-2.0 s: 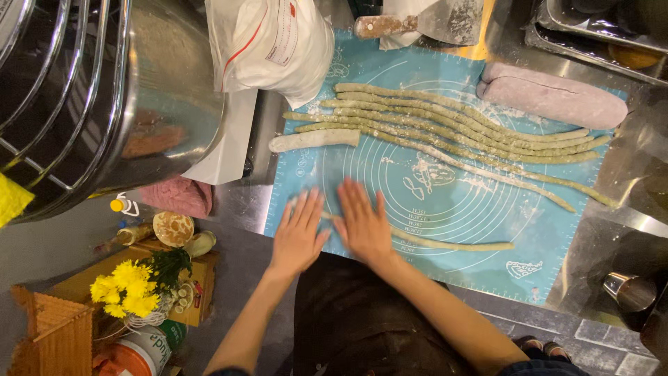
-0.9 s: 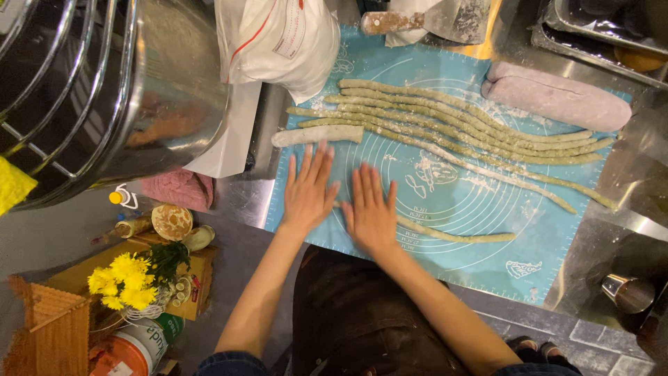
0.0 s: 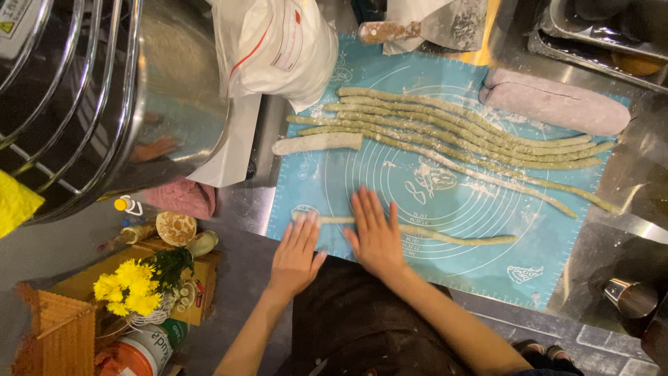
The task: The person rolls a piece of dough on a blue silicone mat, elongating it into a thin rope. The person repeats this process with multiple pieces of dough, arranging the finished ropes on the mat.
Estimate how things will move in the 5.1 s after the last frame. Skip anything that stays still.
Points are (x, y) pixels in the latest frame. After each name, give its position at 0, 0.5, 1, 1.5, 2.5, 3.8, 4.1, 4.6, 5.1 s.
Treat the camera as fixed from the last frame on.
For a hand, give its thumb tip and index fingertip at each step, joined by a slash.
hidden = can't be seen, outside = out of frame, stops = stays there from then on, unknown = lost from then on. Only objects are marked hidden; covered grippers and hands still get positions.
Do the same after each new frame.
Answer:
thin green dough rope: (407, 229) (408, 226) (400, 231) (403, 232) (394, 226) (390, 235) (386, 253) (383, 237) (389, 256)
left hand: (327, 249)/(317, 215) (322, 237)/(314, 205) (325, 218)/(319, 186) (331, 221)/(323, 188) (329, 211)/(316, 180) (331, 222)/(322, 194) (319, 267)/(312, 239) (335, 200)/(323, 170) (336, 232)/(329, 202)
right hand: (346, 224)/(358, 189) (360, 223)/(369, 191) (328, 229)/(329, 200) (338, 225)/(342, 198) (381, 205)/(402, 176) (381, 221)/(397, 195) (378, 248)/(390, 220) (375, 194)/(394, 167) (347, 242)/(356, 213)

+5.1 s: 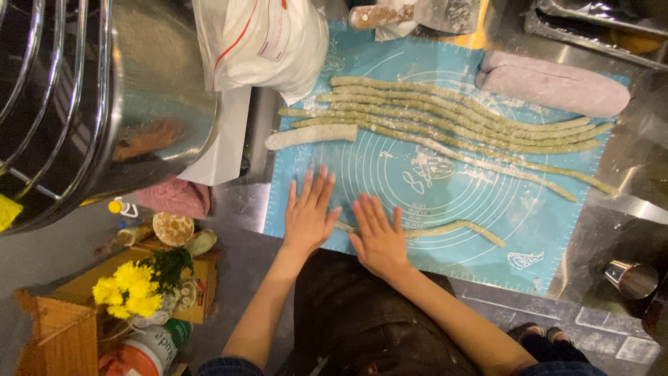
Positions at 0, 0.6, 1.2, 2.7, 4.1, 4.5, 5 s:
thin green dough rope: (402, 233) (399, 225) (395, 210) (397, 231) (397, 232) (391, 226) (395, 224)
left hand: (339, 209)/(330, 175) (335, 205)/(318, 171) (325, 180)/(309, 148) (313, 232)/(306, 199) (330, 208)/(314, 173) (341, 201)/(329, 167) (407, 180)/(397, 142)
right hand: (353, 220)/(361, 186) (355, 199)/(368, 162) (364, 181)/(379, 143) (462, 240)/(484, 211) (411, 232)/(429, 199) (406, 209)/(425, 177) (437, 197)/(460, 166)

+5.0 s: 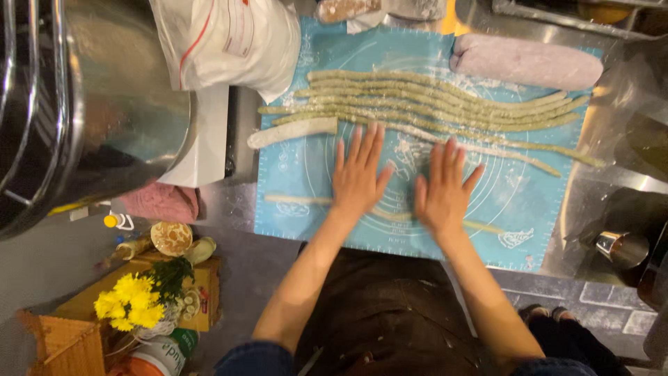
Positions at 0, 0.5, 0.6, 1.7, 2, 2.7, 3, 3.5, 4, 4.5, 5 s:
thin green dough rope: (384, 214) (388, 197) (388, 203) (386, 196) (386, 218) (383, 202) (387, 211) (383, 206) (384, 216) (393, 224) (400, 186)
left hand: (392, 169)/(378, 131) (328, 166)/(311, 130) (317, 198)/(299, 165) (299, 164)/(282, 130) (296, 224)/(283, 188) (295, 171)/(282, 136) (293, 222)/(279, 186) (291, 208)/(274, 174) (370, 217)/(357, 184) (379, 222)/(374, 188) (422, 167)/(412, 128)
right hand: (424, 184)/(444, 151) (359, 182)/(373, 146) (354, 195)/(364, 160) (323, 163)/(335, 123) (314, 216)/(316, 177) (328, 181)/(337, 142) (326, 209)/(327, 171) (333, 193)/(334, 155) (453, 208)/(476, 177) (447, 215)/(465, 184) (485, 165)/(517, 133)

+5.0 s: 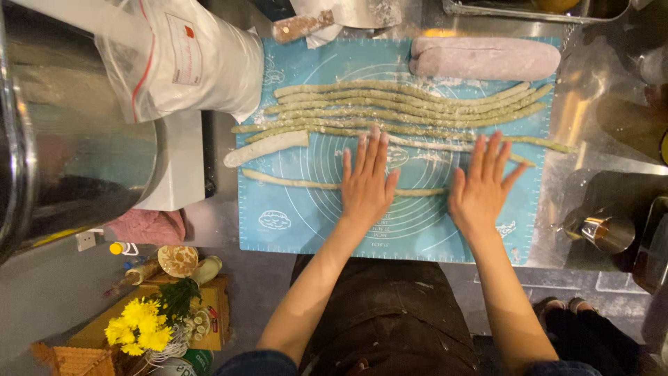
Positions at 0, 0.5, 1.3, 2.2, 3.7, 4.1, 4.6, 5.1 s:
thin green dough rope: (378, 190) (376, 206) (375, 197) (368, 210) (371, 218) (371, 215) stops
left hand: (397, 170)/(382, 132) (409, 199)/(398, 162) (295, 223)/(282, 191) (285, 170)/(265, 139) (218, 231)/(194, 202) (277, 187)/(260, 158) (280, 202)/(264, 172) (289, 229)/(272, 199)
right hand: (459, 161)/(486, 127) (463, 203)/(493, 176) (452, 208)/(469, 175) (369, 184)/(377, 149) (422, 200)/(436, 165) (459, 195)/(477, 162) (464, 191)/(485, 160) (476, 202)/(497, 172)

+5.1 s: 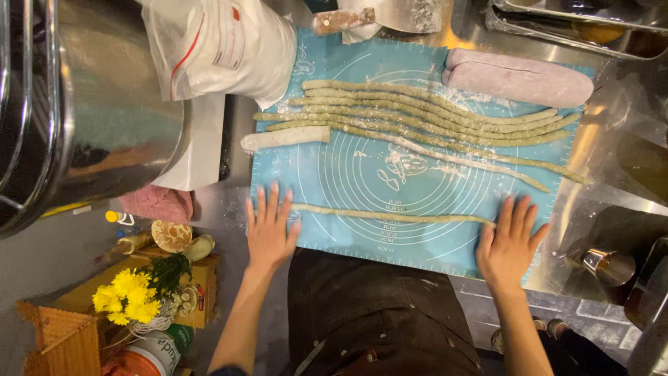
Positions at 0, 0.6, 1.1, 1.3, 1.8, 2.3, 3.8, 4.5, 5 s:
thin green dough rope: (388, 217) (388, 233) (388, 229) (391, 221) (393, 206) (399, 205) (414, 161) (402, 145) (407, 143)
short thick floured dough piece: (285, 137) (285, 137) (285, 137) (285, 137) (289, 135) (288, 142) (363, 234) stops
left hand: (299, 221)/(287, 189) (295, 221)/(287, 189) (346, 243)/(339, 210) (386, 206)/(384, 173) (288, 150)/(284, 127) (288, 148)/(289, 129) (394, 172)/(403, 137) (318, 137)/(327, 103) (324, 187)/(333, 176)
right hand: (489, 219)/(514, 192) (487, 224)/(511, 194) (457, 240)/(478, 211) (406, 209)/(419, 180) (406, 219)/(407, 195) (314, 152)/(286, 122) (473, 167)/(497, 134) (427, 158)/(461, 109) (379, 254)/(379, 229)

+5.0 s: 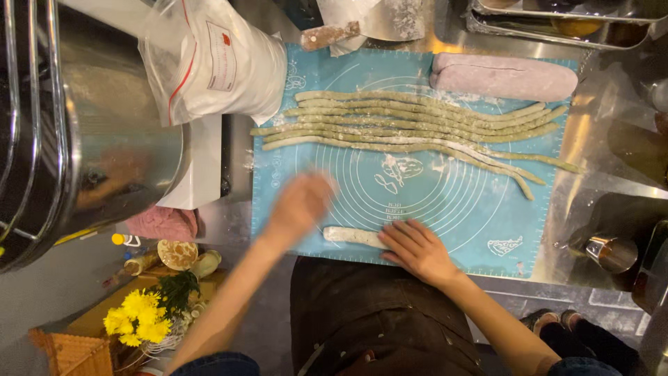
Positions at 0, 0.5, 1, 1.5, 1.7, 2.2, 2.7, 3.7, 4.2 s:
short thick floured dough piece: (365, 237) (408, 190) (394, 230) (388, 234) (392, 178) (392, 213) (383, 249) (392, 182) (392, 180)
left hand: (325, 196)/(333, 185) (401, 169)/(405, 137) (395, 233)/(390, 201) (386, 236)/(376, 204) (388, 159)/(372, 128) (389, 202)/(375, 168) (380, 230)/(372, 204) (384, 168)/(375, 139) (383, 165)/(374, 137)
right hand: (384, 258)/(382, 234) (432, 172)/(442, 142) (398, 225)/(413, 194) (395, 226)/(410, 195) (403, 161)/(426, 133) (401, 210)/(422, 179) (381, 232)/(395, 201) (395, 178)/(412, 147) (399, 171)/(417, 141)

